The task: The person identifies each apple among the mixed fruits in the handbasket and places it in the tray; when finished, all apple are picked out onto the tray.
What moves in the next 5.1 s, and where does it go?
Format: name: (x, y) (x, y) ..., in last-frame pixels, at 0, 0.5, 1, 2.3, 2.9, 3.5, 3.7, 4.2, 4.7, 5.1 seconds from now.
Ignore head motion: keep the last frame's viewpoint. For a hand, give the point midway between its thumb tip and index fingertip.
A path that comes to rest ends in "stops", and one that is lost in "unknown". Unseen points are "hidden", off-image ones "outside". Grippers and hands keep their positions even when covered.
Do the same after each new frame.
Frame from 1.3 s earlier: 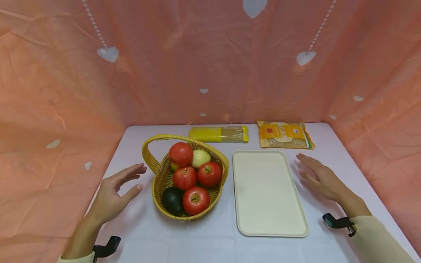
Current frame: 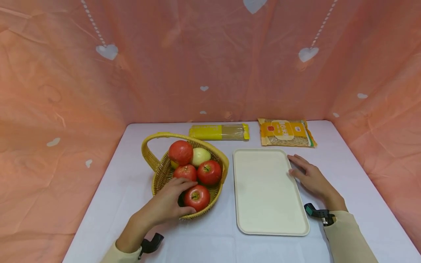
red apple: (197, 198) (197, 198) (192, 193) (257, 199) (273, 178) (278, 170) stops
left hand: (194, 198) (197, 197) (192, 193) (258, 198) (275, 175) (279, 167) (280, 165) (281, 164) (268, 180) (214, 178)

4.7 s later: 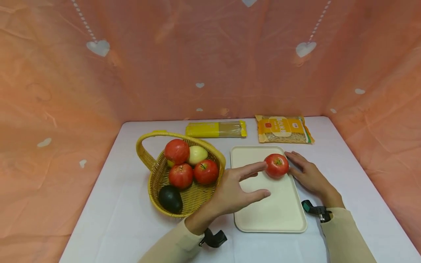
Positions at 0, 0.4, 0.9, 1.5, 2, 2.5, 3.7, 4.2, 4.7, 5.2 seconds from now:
red apple: (177, 151) (177, 151) (177, 151) (178, 151) (179, 152) (179, 160) (232, 197) (253, 189) (258, 175) (254, 169)
left hand: (266, 178) (210, 177) (172, 150) (177, 149) (179, 152) (179, 158) (228, 196) (252, 188) (256, 172) (252, 167)

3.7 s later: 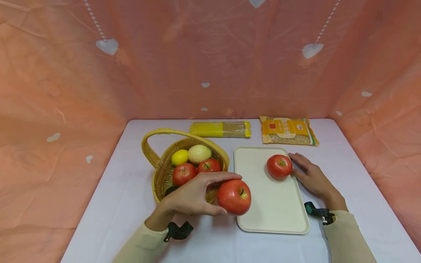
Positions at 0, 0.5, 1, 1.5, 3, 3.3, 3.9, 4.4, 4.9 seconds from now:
red apple: (234, 197) (256, 189) (261, 175) (257, 170) (255, 168) stops
left hand: (231, 195) (254, 188) (259, 173) (255, 167) (254, 166) (262, 177) (199, 181) (180, 173) (184, 174)

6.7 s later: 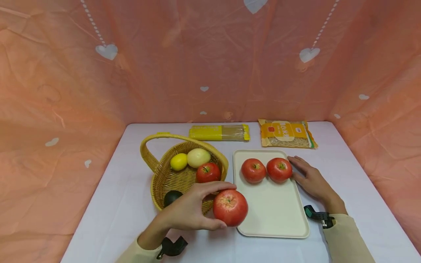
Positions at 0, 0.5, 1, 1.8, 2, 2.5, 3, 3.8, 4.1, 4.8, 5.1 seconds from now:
red apple: (230, 207) (260, 204) (281, 203) (289, 202) (290, 203) stops
left hand: (229, 206) (260, 203) (282, 201) (290, 199) (289, 200) (287, 201) (273, 205) (202, 177) (200, 171) (206, 176) (208, 181)

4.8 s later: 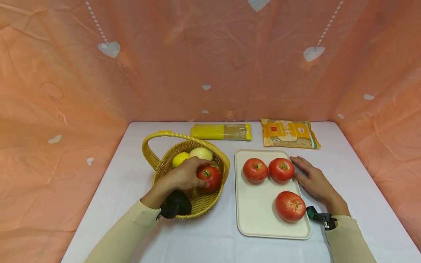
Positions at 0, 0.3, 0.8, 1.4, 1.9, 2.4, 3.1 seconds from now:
red apple: (209, 179) (209, 180) (204, 179) (205, 185) (233, 200) (252, 205) (257, 203)
left hand: (208, 175) (209, 180) (205, 178) (205, 185) (232, 200) (253, 203) (258, 200)

